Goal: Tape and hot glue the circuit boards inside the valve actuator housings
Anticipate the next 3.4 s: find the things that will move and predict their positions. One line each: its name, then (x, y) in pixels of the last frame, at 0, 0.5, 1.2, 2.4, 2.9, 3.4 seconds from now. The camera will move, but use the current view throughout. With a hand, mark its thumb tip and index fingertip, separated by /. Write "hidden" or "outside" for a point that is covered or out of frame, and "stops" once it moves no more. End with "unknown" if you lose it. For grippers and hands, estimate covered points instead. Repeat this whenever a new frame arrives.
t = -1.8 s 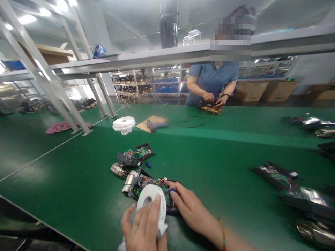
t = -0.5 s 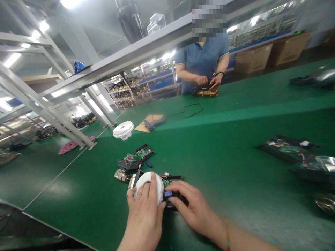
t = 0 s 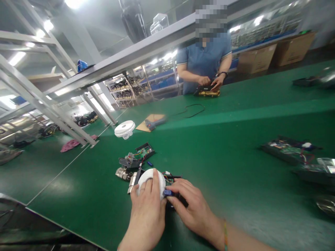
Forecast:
white tape roll: (151, 185) (152, 185) (152, 185) (125, 202) (104, 208) (108, 200)
small blue battery: (167, 192) (168, 189) (169, 186) (171, 185) (169, 191) (165, 191)
left hand: (156, 196)/(156, 172) (162, 196)/(156, 172) (166, 195)/(160, 181) (138, 208)/(122, 198) (118, 208)/(110, 197) unknown
right hand: (170, 197)/(165, 194) (172, 193)/(167, 190) (172, 189)/(168, 187) (172, 188)/(169, 188) (168, 194)/(165, 194) (170, 191)/(162, 191)

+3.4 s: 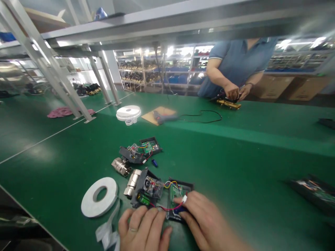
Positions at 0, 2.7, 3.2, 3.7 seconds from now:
black valve actuator housing with circuit board: (156, 193) (221, 208) (315, 220) outside
right hand: (185, 211)/(176, 209) (258, 211)/(256, 210) outside/(334, 200) (241, 220)/(227, 202)

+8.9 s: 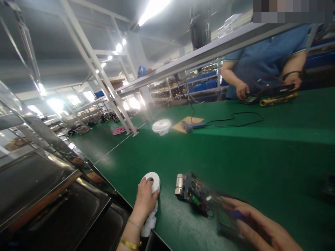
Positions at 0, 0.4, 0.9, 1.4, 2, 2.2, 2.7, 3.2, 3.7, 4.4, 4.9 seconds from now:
white tape roll: (151, 183) (167, 183) (209, 192) (208, 192) (215, 199) (178, 185) (157, 178) stops
black valve actuator housing with circuit board: hidden (212, 203) (232, 212) (232, 212) (232, 212) (232, 212) (232, 212) (209, 196) (206, 196) stops
small blue battery: hidden (248, 209) (255, 213) (247, 211) (254, 204) (254, 203) (248, 201) (238, 218) (232, 224) (232, 221) (234, 217)
left hand: (156, 190)/(154, 183) (176, 193)/(172, 183) (225, 207)/(223, 195) (225, 209)/(225, 196) (238, 217)/(232, 199) (196, 199)/(189, 184) (181, 195)/(178, 185) (228, 227)/(219, 204) (225, 223)/(223, 208) unknown

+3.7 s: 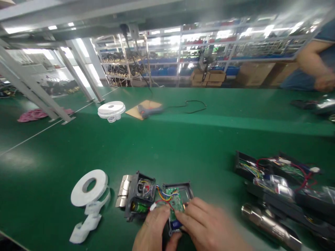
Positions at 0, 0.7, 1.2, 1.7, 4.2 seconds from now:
black valve actuator housing with circuit board: (153, 199) (153, 199) (153, 198) (152, 198) (208, 176)
small blue battery: (176, 224) (177, 218) (179, 216) (175, 224) hidden
right hand: (183, 223)/(175, 219) (182, 217)/(178, 221) (183, 210)/(179, 218) (179, 220)/(174, 225) outside

